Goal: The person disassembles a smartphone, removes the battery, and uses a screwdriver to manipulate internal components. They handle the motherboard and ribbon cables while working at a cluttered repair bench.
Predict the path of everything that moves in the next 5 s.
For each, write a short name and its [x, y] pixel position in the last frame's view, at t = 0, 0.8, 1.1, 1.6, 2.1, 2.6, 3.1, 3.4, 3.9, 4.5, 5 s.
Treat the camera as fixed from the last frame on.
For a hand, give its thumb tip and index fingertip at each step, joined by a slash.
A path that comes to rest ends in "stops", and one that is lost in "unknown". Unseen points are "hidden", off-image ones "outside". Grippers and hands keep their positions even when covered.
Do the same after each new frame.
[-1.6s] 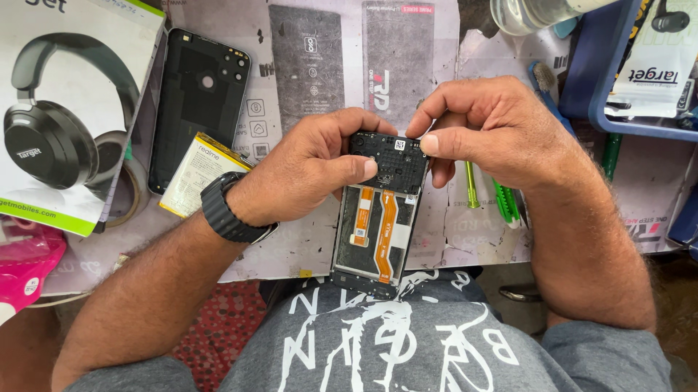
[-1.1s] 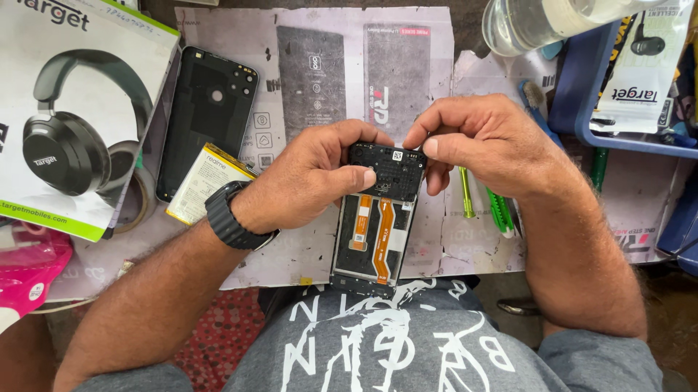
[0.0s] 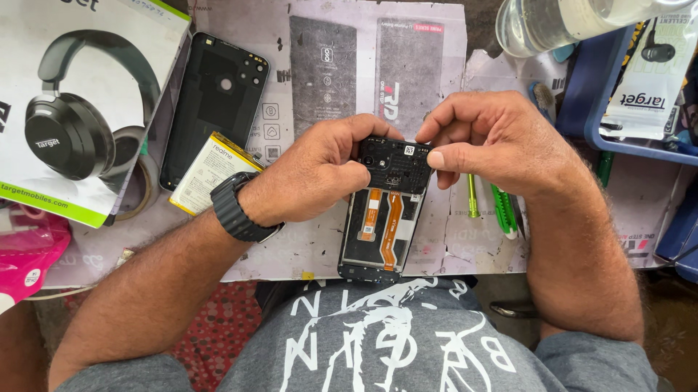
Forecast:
round fingerprint sensor with flex cable: hidden hidden hidden hidden hidden [451, 119] [440, 122] [437, 126] [437, 150] [415, 173] [400, 169]
left hand: [365, 177]/[405, 152] [357, 171]/[404, 145] [356, 172]/[404, 144] [357, 172]/[406, 144] [367, 174]/[408, 144] [371, 154]/[396, 123] [372, 157]/[396, 129] [374, 158]/[398, 130] [371, 162]/[396, 136] [354, 160]/[399, 133] [359, 163]/[397, 138]
right hand: [434, 160]/[422, 142] [436, 158]/[422, 144] [436, 158]/[421, 144] [435, 157]/[422, 144] [436, 154]/[423, 140] [484, 108]/[484, 86] [448, 123]/[447, 97] [449, 123]/[447, 107] [455, 142]/[453, 128] [445, 157]/[441, 138] [429, 158]/[429, 139]

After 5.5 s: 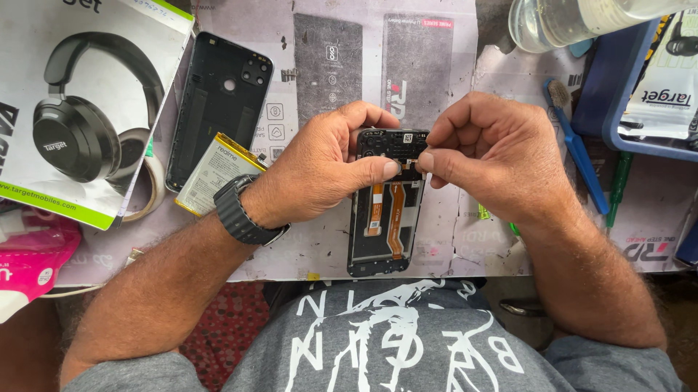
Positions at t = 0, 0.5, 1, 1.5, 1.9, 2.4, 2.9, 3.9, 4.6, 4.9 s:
round fingerprint sensor with flex cable: [401, 167] [399, 167] [399, 165] [398, 167] [398, 168] [396, 169] [397, 164] [441, 121] [438, 125] [439, 129]
left hand: [392, 166]/[398, 131] [390, 164]/[398, 131] [380, 163]/[403, 130] [377, 168]/[403, 136] [390, 167]/[402, 134] [389, 168]/[400, 135] [386, 163]/[404, 133] [375, 161]/[401, 128] stops
right hand: [425, 158]/[432, 142] [420, 162]/[430, 147] [425, 160]/[436, 148] [422, 161]/[433, 149] [420, 162]/[432, 151] [416, 162]/[429, 148] [422, 156]/[432, 140] [472, 115]/[477, 102] [473, 118]/[475, 104] [472, 122]/[475, 100]

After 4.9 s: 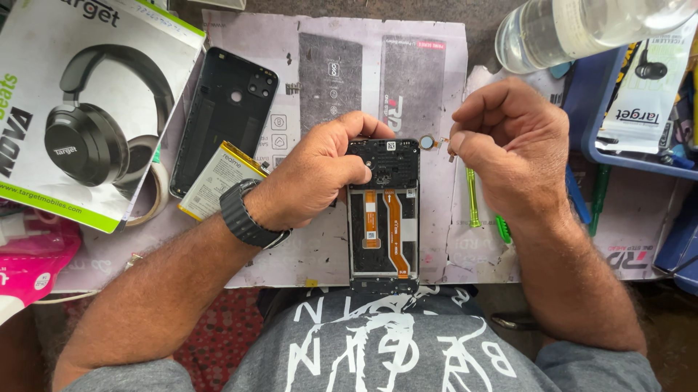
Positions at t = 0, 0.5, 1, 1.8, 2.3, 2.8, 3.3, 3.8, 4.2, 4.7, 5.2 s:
round fingerprint sensor with flex cable: [431, 143] [430, 146] [429, 143] [429, 158] [429, 158] [429, 158] [429, 158] [429, 158] hidden hidden hidden
yellow-green precision screwdriver: [472, 196] [472, 196] [472, 196] [472, 196] [483, 161] [504, 202] [480, 156] [478, 154] [438, 167] hidden hidden
left hand: [367, 173]/[395, 144] [365, 176]/[395, 144] [364, 174]/[395, 143] [375, 165]/[371, 148] [379, 186]/[379, 141] [370, 191]/[376, 151] [376, 196]/[382, 153] [377, 194]/[384, 151] [377, 195]/[384, 153] [384, 198]/[403, 144] [387, 198]/[402, 144]
right hand: [460, 138]/[463, 117] [461, 141]/[461, 119] [461, 136]/[460, 117] [479, 157]/[491, 140] [481, 206]/[479, 178] [469, 205]/[480, 190] [469, 163]/[520, 127] [461, 160]/[511, 128] [444, 172]/[459, 155] [443, 202]/[481, 191] [445, 193]/[460, 183]

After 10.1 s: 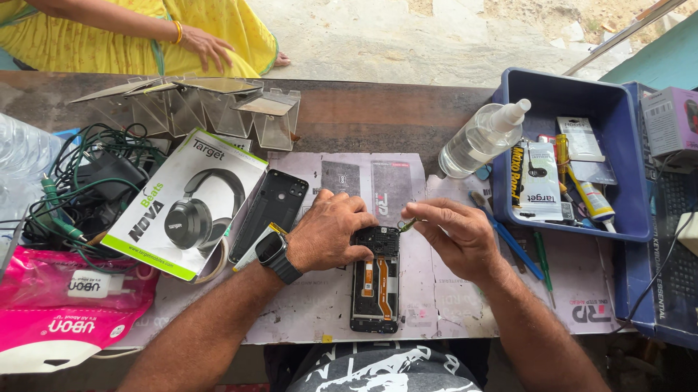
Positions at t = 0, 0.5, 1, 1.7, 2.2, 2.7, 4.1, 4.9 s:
yellow-green precision screwdriver: [408, 225] [407, 227] [407, 228] [408, 226] [405, 222] [406, 220] [411, 215] [428, 208]
left hand: [371, 260]/[374, 229] [371, 261]/[375, 230] [371, 261]/[375, 230] [370, 260]/[374, 228] [372, 258]/[373, 227] [372, 257]/[373, 225] [371, 253]/[373, 221] [382, 246]/[387, 217]
right hand: [413, 233]/[407, 215] [412, 234]/[406, 217] [412, 234]/[406, 218] [408, 233]/[404, 213] [410, 223]/[408, 207] [408, 224]/[407, 203] [412, 218]/[415, 196] [419, 215]/[424, 191]

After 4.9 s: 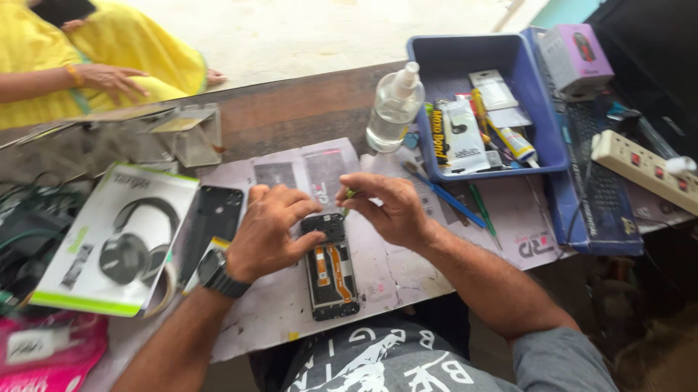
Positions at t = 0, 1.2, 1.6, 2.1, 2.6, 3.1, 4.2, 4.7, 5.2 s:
yellow-green precision screwdriver: [350, 195] [349, 202] [355, 208] [345, 213] [330, 211] [338, 179] [340, 179] [333, 179] [326, 189]
left hand: [319, 241]/[318, 211] [318, 241]/[321, 214] [319, 242]/[323, 214] [320, 255]/[324, 219] [315, 261]/[324, 222] [315, 256]/[320, 219] [320, 255]/[325, 216] [315, 255]/[322, 216] [312, 255]/[320, 215]
right hand: [345, 203]/[341, 179] [352, 210]/[353, 191] [355, 208]/[357, 190] [344, 216]/[346, 199] [333, 212]/[330, 196] [339, 181]/[338, 164] [336, 182]/[337, 166] [330, 183]/[328, 166] [329, 192]/[314, 173]

